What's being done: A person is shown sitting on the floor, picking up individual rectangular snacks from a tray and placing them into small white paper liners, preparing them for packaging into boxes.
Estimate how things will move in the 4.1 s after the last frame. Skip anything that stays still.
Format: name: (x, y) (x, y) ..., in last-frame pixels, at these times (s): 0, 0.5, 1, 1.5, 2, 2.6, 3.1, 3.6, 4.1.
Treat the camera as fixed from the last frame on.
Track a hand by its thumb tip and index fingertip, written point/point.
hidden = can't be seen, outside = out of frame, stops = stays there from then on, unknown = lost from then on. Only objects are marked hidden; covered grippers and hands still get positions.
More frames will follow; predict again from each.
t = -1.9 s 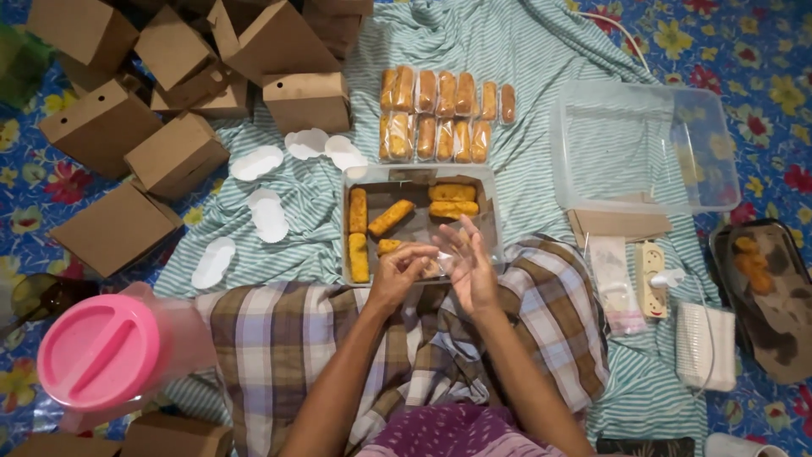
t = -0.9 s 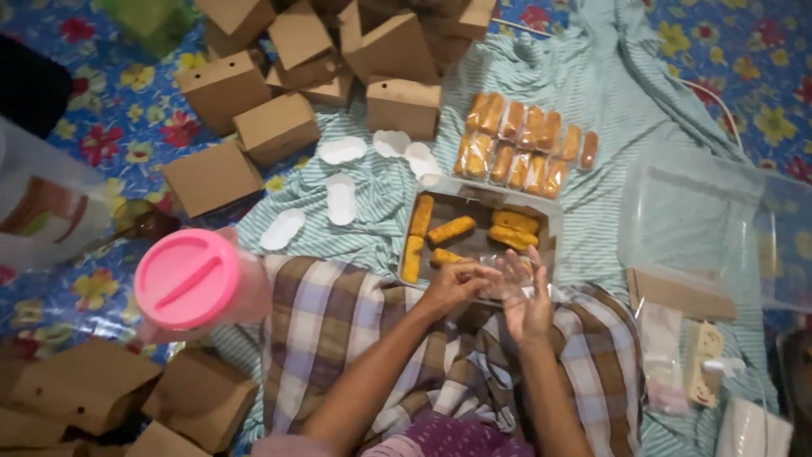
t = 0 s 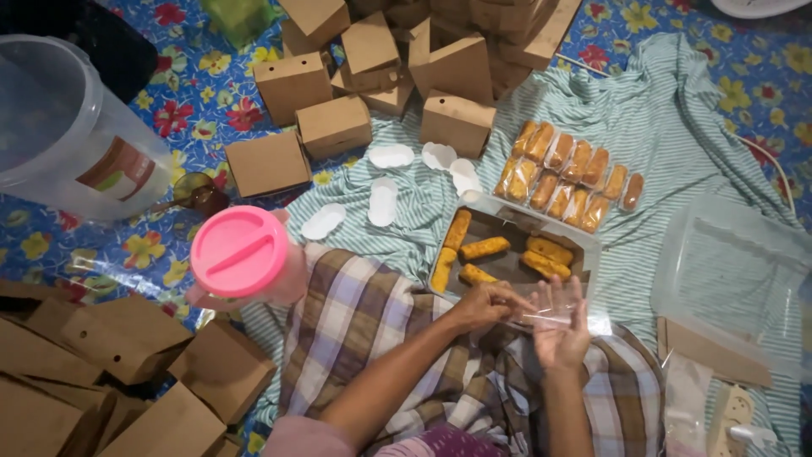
clear plastic wrapper bag: (553, 317) (560, 314) (554, 305) (565, 311) (561, 308) (575, 324) (627, 364) (626, 364) (627, 357)
left hand: (515, 315)/(527, 304) (516, 315)/(527, 311) (531, 315)/(542, 294) (540, 313)/(551, 301) (542, 316)/(554, 297) (534, 309)/(545, 298) (550, 317)/(535, 290) (536, 334)/(529, 297) (540, 320)/(537, 293)
right hand: (585, 300)/(576, 278) (606, 301)/(600, 279) (594, 295)/(569, 267) (594, 294)/(568, 274) (587, 294)/(565, 279) (619, 304)/(593, 286) (670, 348)/(644, 324) (659, 351)/(639, 323) (664, 345)/(637, 322)

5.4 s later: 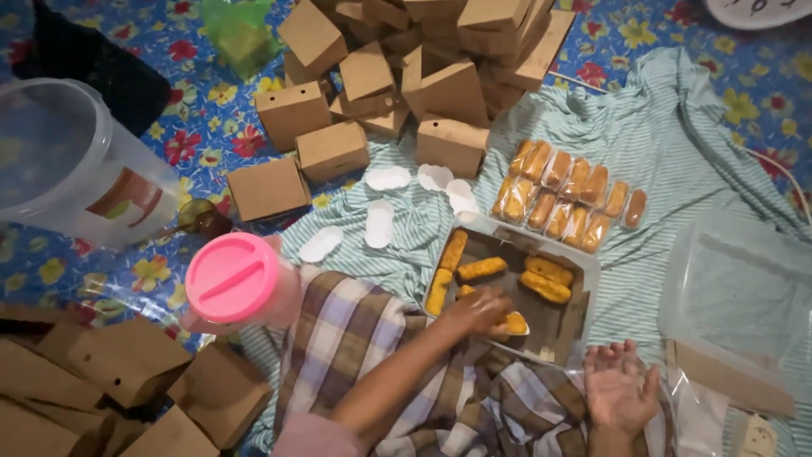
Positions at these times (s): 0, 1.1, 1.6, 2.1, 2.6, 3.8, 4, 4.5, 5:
golden snack in white paper liner: (507, 324) (509, 319) (509, 324) (510, 320) (510, 322) (520, 300) (524, 316) (535, 329) (534, 330)
left hand: (507, 329)/(507, 313) (508, 332)/(507, 299) (508, 339)/(503, 316) (509, 337)/(508, 312) (507, 335)/(502, 323) (514, 318)/(512, 294) (521, 332)/(521, 305) (532, 327)/(532, 319) (521, 332)/(525, 317)
right hand: (657, 366)/(631, 344) (656, 366)/(630, 344) (655, 367)/(627, 342) (656, 366)/(630, 342) (653, 369)/(627, 343) (648, 377)/(622, 348) stops

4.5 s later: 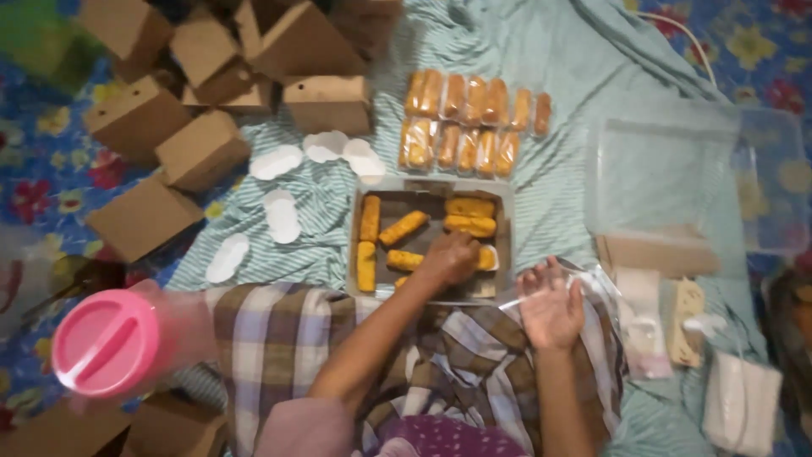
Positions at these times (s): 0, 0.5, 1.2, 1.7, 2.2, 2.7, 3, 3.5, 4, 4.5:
clear plastic wrapper bag: (554, 296) (558, 297) (562, 284) (552, 299) (524, 296) (506, 306) (503, 299) (486, 300) (480, 296) (469, 296)
golden snack in white paper liner: (477, 259) (478, 260) (473, 264) (481, 318) (492, 318) (487, 315) (482, 313) (480, 306) (477, 298) (465, 298)
left hand: (474, 258)/(472, 251) (466, 266)/(466, 251) (461, 287)/(463, 259) (471, 341)/(474, 308) (485, 335)/(478, 316) (468, 356)/(469, 325) (463, 351)/(461, 330) (462, 346)/(446, 322) (458, 339)/(448, 329) (453, 341)/(448, 337)
right hand: (578, 281)/(553, 256) (581, 279)/(554, 256) (600, 263)/(570, 238) (576, 277)/(546, 247) (541, 282)/(512, 253) (527, 277)/(506, 255) (515, 283)/(490, 256) (491, 296)/(468, 264) (478, 294)/(454, 269) (492, 275)/(460, 249)

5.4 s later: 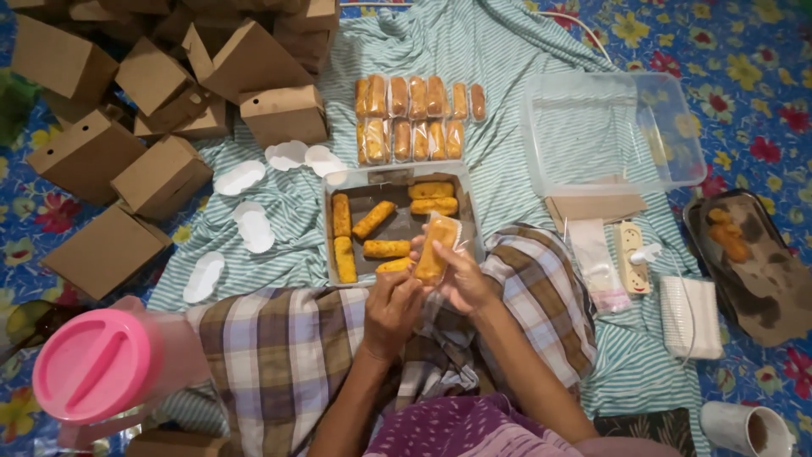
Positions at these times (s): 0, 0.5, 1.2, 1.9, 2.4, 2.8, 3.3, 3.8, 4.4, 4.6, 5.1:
clear plastic wrapper bag: (438, 250) (438, 248) (451, 247) (445, 285) (436, 266) stops
golden snack in white paper liner: (435, 250) (437, 248) (451, 242) (439, 284) (433, 269) (432, 273) (432, 271) stops
left hand: (428, 284)/(418, 281) (436, 285)/(418, 274) (444, 303)/(427, 300) (420, 261)/(421, 260) (410, 251)/(409, 252) (412, 254)/(410, 258) (402, 259)/(402, 262) (411, 258)/(407, 259) (407, 253)/(400, 258) (402, 255)/(397, 258) (411, 257)/(405, 262)
right hand: (435, 238)/(421, 228) (439, 238)/(425, 228) (449, 234)/(435, 228) (428, 291)/(427, 298) (442, 257)/(444, 256) (446, 260)/(453, 263) (444, 260)/(460, 263) (447, 256)/(461, 260) (454, 250)/(469, 263) (458, 243)/(466, 254) (455, 262)/(459, 263)

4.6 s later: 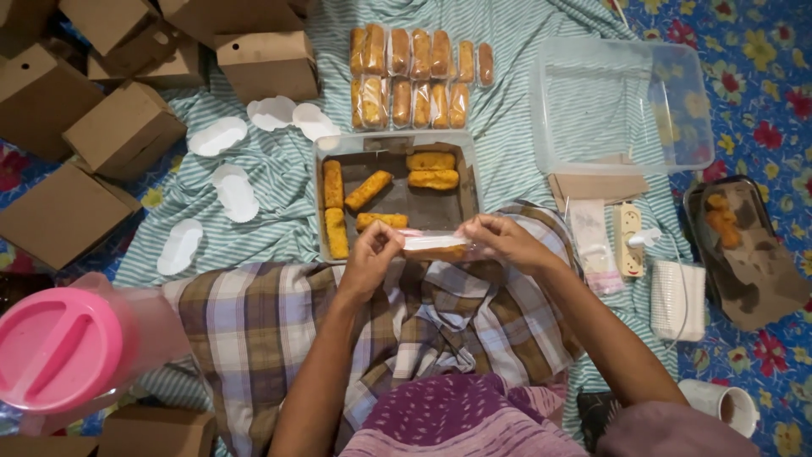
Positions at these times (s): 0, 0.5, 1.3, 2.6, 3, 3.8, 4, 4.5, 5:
clear plastic wrapper bag: (436, 245) (434, 250) (439, 252) (447, 261) (446, 260) (447, 274) (432, 270) (442, 279) (461, 243)
golden snack in white paper liner: (434, 248) (433, 251) (438, 253) (439, 260) (435, 259) (445, 272) (430, 270) (441, 276) (464, 238)
left hand: (400, 237)/(394, 240) (411, 242)/(404, 246) (410, 243)/(410, 233) (426, 276)/(422, 242) (423, 275)/(418, 241) (429, 289)/(430, 252) (429, 289)/(431, 254) (415, 255)/(404, 234) (392, 224)/(390, 235)
right hand: (461, 227)/(468, 238) (457, 247)/(461, 248) (449, 248)/(460, 247) (474, 244)/(467, 250) (493, 242)/(489, 253) (464, 264)/(456, 209) (427, 308)/(408, 239) (425, 267)/(421, 267) (490, 210)/(445, 217)

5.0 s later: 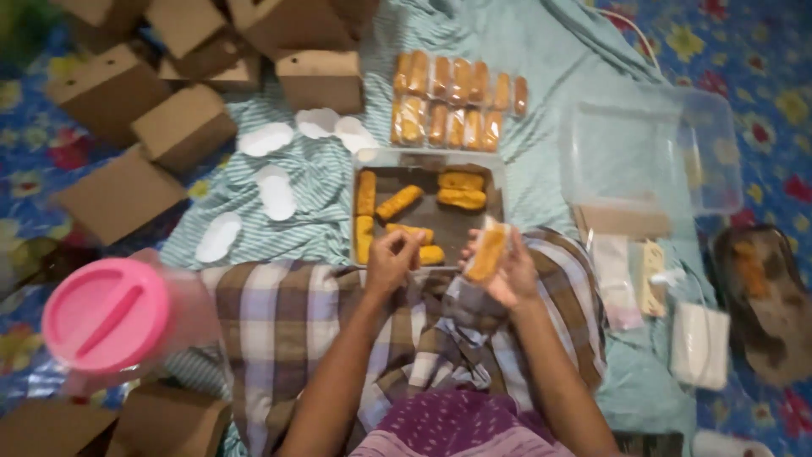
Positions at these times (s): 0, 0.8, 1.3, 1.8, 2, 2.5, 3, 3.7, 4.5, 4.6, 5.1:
clear plastic wrapper bag: (485, 258) (517, 257) (518, 259) (517, 257) (517, 257) (516, 256) (537, 243) stops
golden snack in white paper liner: (487, 254) (522, 250) (523, 252) (522, 250) (523, 251) (521, 250) (543, 237) stops
left hand: (421, 232)/(417, 243) (425, 253)/(425, 251) (425, 253)/(425, 252) (424, 254)/(424, 252) (424, 254)/(423, 252) (423, 254)/(423, 252) (423, 253)/(426, 247) (391, 236)/(391, 232) (402, 249)/(402, 246) stops
right hand: (516, 228)/(471, 232) (553, 232)/(514, 226) (554, 233)/(515, 226) (554, 233)/(515, 226) (553, 234)/(514, 226) (552, 234)/(514, 226) (574, 216)/(535, 215) stops

